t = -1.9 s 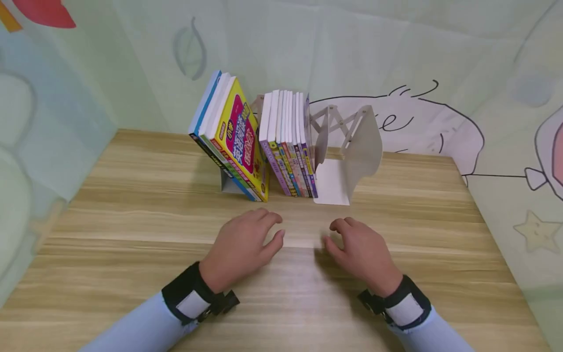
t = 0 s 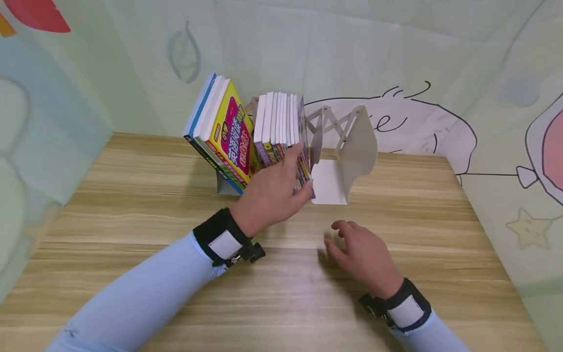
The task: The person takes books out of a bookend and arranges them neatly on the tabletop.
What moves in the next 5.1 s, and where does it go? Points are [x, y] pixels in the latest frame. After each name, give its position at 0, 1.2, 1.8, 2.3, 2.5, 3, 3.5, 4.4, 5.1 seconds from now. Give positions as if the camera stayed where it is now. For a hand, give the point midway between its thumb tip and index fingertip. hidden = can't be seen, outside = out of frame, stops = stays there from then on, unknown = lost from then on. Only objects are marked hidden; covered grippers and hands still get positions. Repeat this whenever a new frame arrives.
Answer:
purple and yellow book: [304, 145] [303, 154] [299, 192] [303, 207] [304, 217] [299, 221] [309, 221] [388, 194] [417, 196]
left hand: [296, 165] [295, 173] [281, 174] [269, 186] [263, 194] [257, 201] [266, 207] [263, 209] [261, 214]
right hand: [319, 233] [319, 236] [319, 235] [318, 220] [313, 221] [316, 226] [327, 225] [399, 197] [430, 201]

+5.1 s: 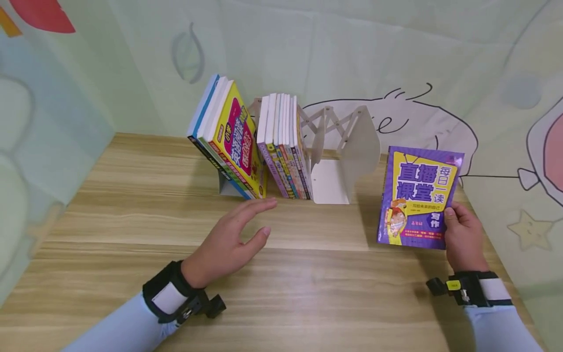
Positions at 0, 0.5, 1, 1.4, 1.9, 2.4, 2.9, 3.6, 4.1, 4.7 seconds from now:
purple and yellow book: [419, 198] [408, 202] stops
right hand: [432, 202] [424, 201] [419, 202] [412, 207] [411, 210] [379, 208] [350, 218] [339, 223] [321, 227] [312, 231]

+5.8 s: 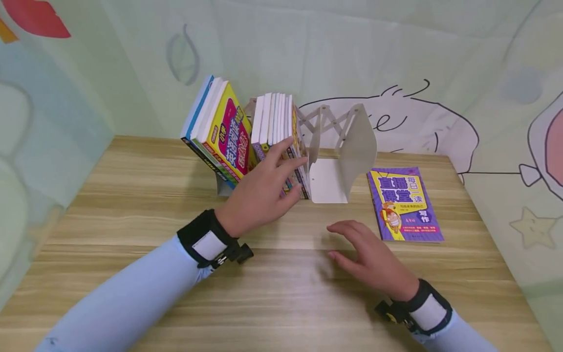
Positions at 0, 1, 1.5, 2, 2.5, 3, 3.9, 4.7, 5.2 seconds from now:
lavender book with orange title banner: [295, 146] [295, 146] [296, 148] [297, 152] [298, 162] [298, 185] [315, 232] [361, 210] [395, 207]
left hand: [293, 173] [290, 165] [288, 169] [291, 169] [286, 176] [275, 179] [268, 225] [266, 237] [270, 237]

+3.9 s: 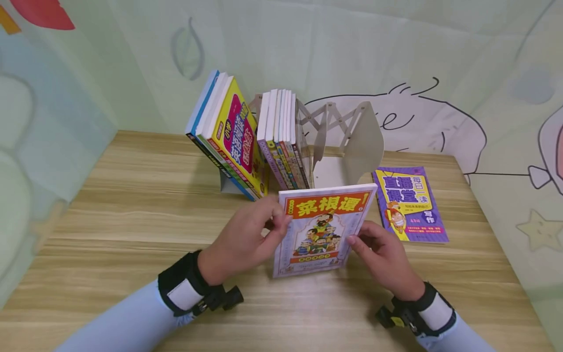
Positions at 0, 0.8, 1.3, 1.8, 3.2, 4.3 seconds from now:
lavender book with orange title banner: [320, 232] [366, 210] [401, 207] [423, 200] [408, 205] [408, 205]
left hand: [274, 224] [270, 236] [274, 236] [274, 240] [275, 249] [278, 242]
right hand: [335, 230] [384, 211] [418, 205] [439, 199] [416, 206] [382, 209]

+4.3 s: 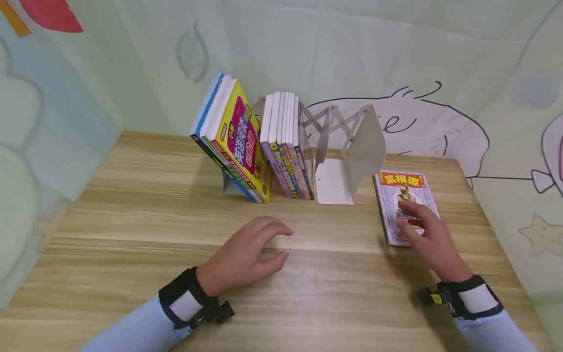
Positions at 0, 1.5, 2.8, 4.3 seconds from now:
left hand: [280, 243] [281, 237] [283, 234] [297, 211]
right hand: [384, 211] [329, 233] [325, 236] [323, 243]

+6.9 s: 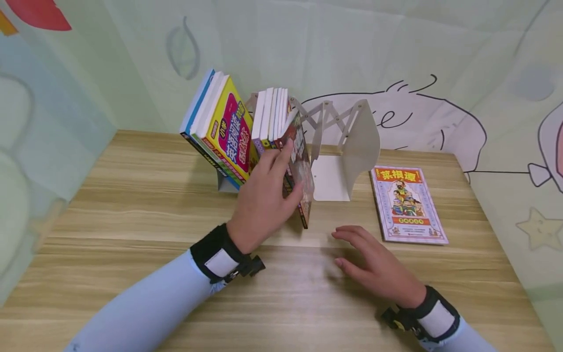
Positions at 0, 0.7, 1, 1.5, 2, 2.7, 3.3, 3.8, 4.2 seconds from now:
dark red Sherlock Holmes book: [298, 168] [294, 186] [299, 197] [301, 216] [316, 234] [315, 234] [352, 223] [393, 202] [417, 197]
left hand: [287, 163] [267, 170] [266, 182] [267, 198] [279, 219] [279, 220] [266, 211] [265, 213] [266, 216]
right hand: [322, 247] [322, 242] [325, 233] [324, 228] [325, 228] [335, 235] [369, 215] [406, 201] [430, 198]

